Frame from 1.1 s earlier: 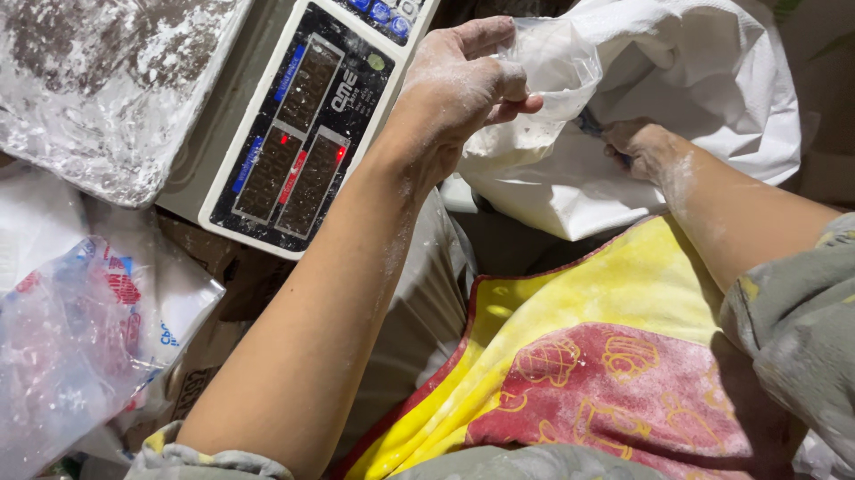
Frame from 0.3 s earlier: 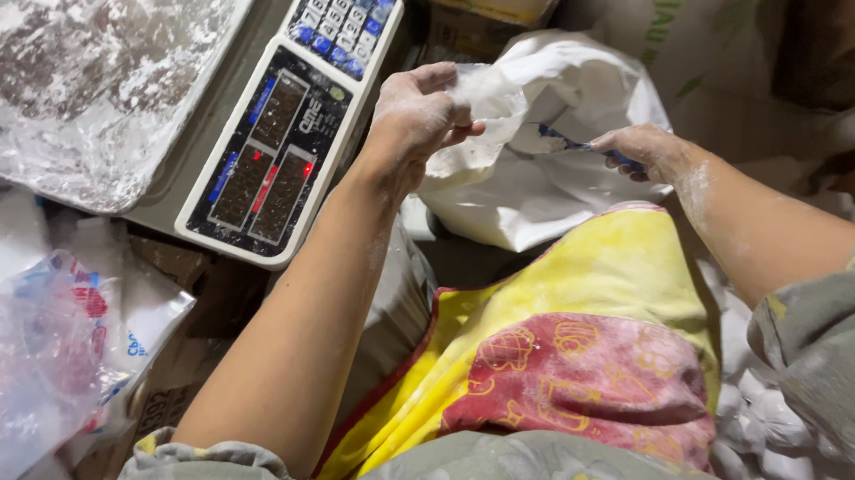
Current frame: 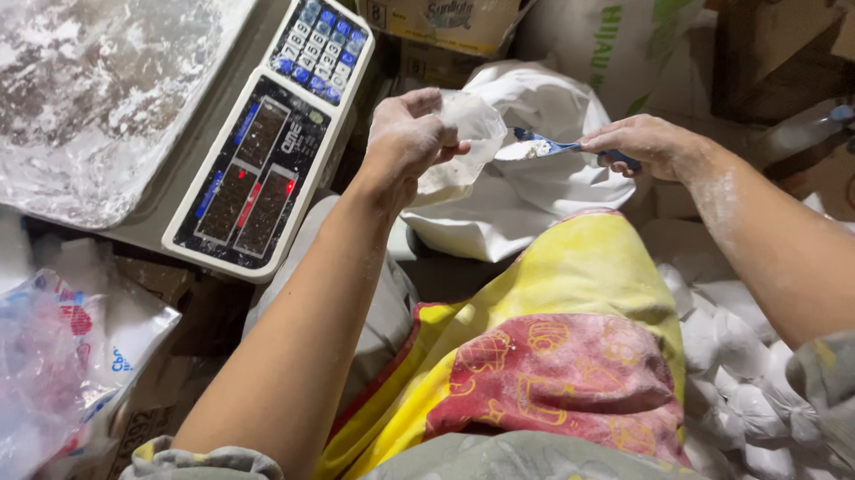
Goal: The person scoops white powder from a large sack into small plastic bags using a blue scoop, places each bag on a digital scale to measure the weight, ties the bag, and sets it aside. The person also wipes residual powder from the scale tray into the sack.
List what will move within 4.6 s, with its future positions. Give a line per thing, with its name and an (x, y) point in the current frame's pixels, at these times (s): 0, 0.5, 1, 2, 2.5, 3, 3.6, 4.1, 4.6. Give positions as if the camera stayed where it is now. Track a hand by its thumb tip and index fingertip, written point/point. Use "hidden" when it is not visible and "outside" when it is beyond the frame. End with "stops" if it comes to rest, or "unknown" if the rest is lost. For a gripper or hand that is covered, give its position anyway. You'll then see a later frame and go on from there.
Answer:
blue plastic scoop: (545, 147) (597, 89) (583, 110) (621, 85) (605, 71) outside outside outside (377, 79)
small clear plastic bag of powder: (457, 149) (487, 150) (518, 147) (506, 139) (470, 55) outside outside outside (229, 27)
left hand: (448, 140)/(439, 96) (489, 136)/(485, 96) (527, 120)/(519, 75) (509, 123)/(502, 80) (465, 15)/outside outside outside outside outside
right hand: (588, 148)/(581, 151) (697, 93)/(681, 95) (648, 97)/(640, 94) (701, 111)/(697, 102) (661, 116)/(651, 121) (420, 36)/(423, 37) (203, 30)/(237, 20) (240, 49)/(266, 25) (368, 142)/(385, 111)

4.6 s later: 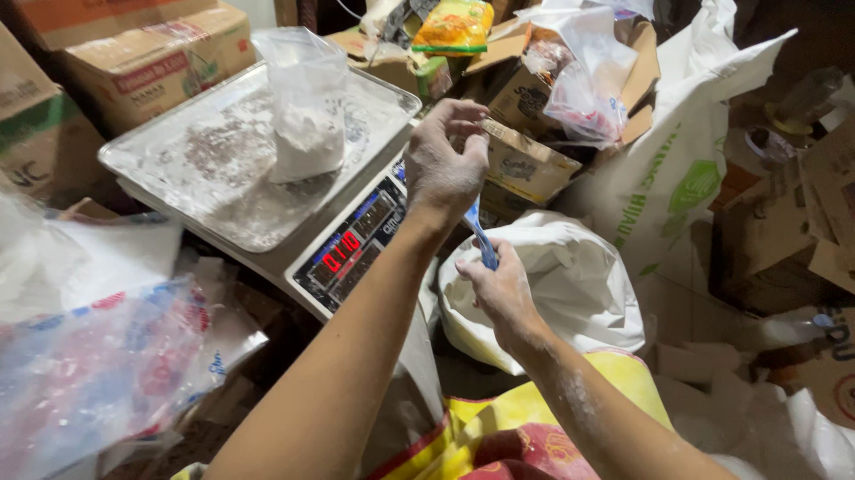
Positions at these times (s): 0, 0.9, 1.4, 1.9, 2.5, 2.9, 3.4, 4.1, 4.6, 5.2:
blue plastic scoop: (476, 224) (583, 328) (587, 331) (576, 322) (571, 345) (582, 315) (589, 290) (600, 249) (569, 243) (502, 284)
large white powder sack: (554, 291) (555, 288) (560, 285) (564, 290) (584, 292) (616, 300) (629, 300) (579, 291) (566, 281) (545, 297)
left hand: (475, 135)/(478, 115) (531, 285)/(516, 257) (512, 285)/(468, 253) (525, 282)/(488, 246) (525, 269)/(519, 251) (591, 243)/(590, 232) (669, 236)/(673, 226) (550, 293)/(517, 262) (483, 245)/(478, 236) (482, 220)/(476, 221)
right hand: (460, 263)/(473, 245) (564, 346)/(571, 352) (598, 355)/(585, 353) (587, 348)/(575, 343) (578, 363)/(575, 362) (596, 348)/(590, 346) (590, 288)/(584, 294) (609, 260)/(605, 264) (595, 262)/(589, 275) (523, 304)/(523, 310)

